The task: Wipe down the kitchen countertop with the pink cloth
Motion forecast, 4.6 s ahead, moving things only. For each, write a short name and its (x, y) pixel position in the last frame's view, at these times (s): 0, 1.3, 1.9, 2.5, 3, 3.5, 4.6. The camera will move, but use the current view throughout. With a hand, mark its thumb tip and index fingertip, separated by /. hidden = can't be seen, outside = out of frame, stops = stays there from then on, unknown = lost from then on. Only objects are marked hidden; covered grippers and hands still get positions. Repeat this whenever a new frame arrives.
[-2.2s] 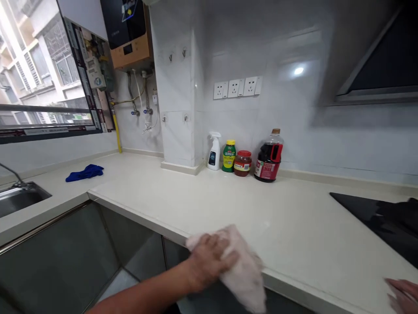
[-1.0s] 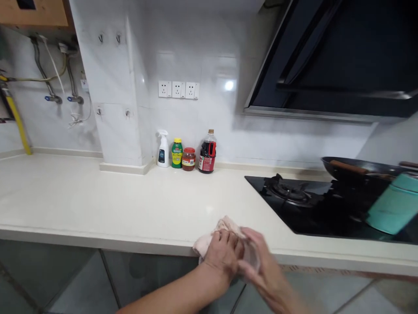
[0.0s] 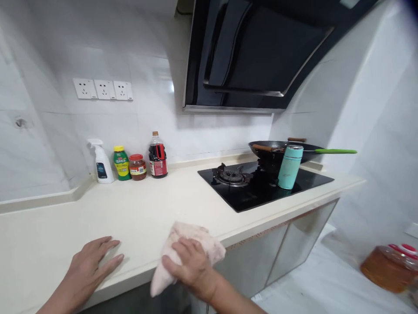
pink cloth: (186, 252) (209, 241) (294, 213) (247, 234) (260, 202) (258, 198) (209, 207)
right hand: (175, 261)/(165, 258) (204, 258)/(194, 241) (289, 220)/(280, 201) (248, 241)/(241, 224) (258, 182)/(262, 179) (240, 193)/(245, 191) (209, 210)/(207, 201)

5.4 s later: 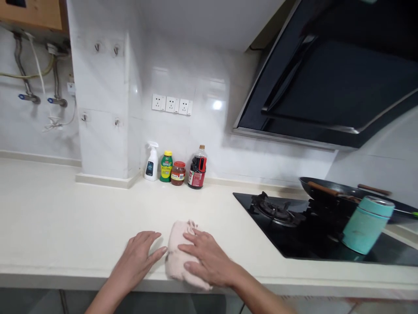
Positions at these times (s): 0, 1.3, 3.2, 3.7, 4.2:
pink cloth: (184, 254) (200, 273) (338, 270) (366, 273) (272, 275)
right hand: (184, 267)/(178, 247) (193, 284)/(188, 274) (343, 287)/(341, 267) (369, 290)/(359, 266) (273, 293)/(261, 263)

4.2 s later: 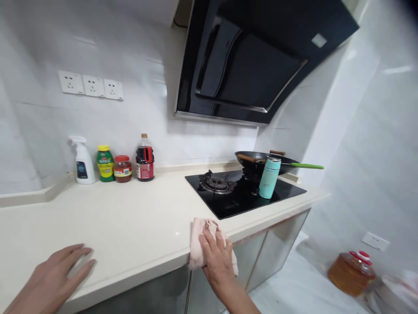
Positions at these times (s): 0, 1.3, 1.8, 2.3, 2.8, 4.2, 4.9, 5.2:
pink cloth: (208, 243) (190, 222) (177, 193) (102, 224) (188, 202) hidden (75, 211) (20, 251)
right hand: (209, 257)/(198, 237) (179, 222)/(184, 210) (166, 191)/(171, 185) (89, 236)/(90, 219) (178, 202)/(181, 195) unknown

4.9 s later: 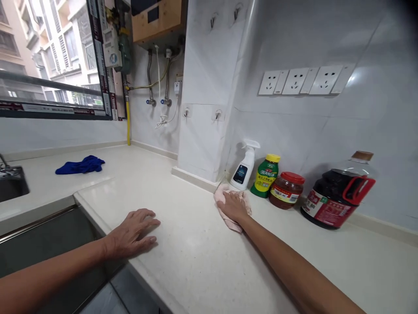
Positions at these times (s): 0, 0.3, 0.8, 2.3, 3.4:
pink cloth: (232, 206) (207, 225) (248, 277) outside (232, 307)
left hand: (153, 239)/(159, 225) (153, 230)/(158, 220) (152, 227)/(155, 219) (153, 219)/(154, 218) (152, 220)/(154, 215)
right hand: (221, 202)/(225, 193) (196, 224)/(198, 209) (251, 294)/(241, 262) outside outside/(217, 272)

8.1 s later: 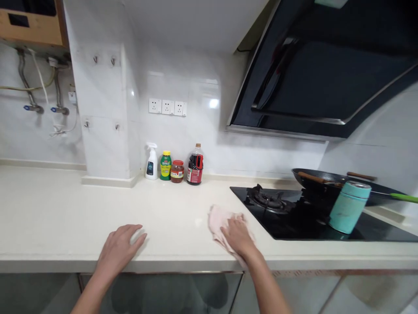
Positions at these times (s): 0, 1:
pink cloth: (227, 230) (258, 259)
right hand: (221, 230)/(224, 223) (263, 275)/(259, 253)

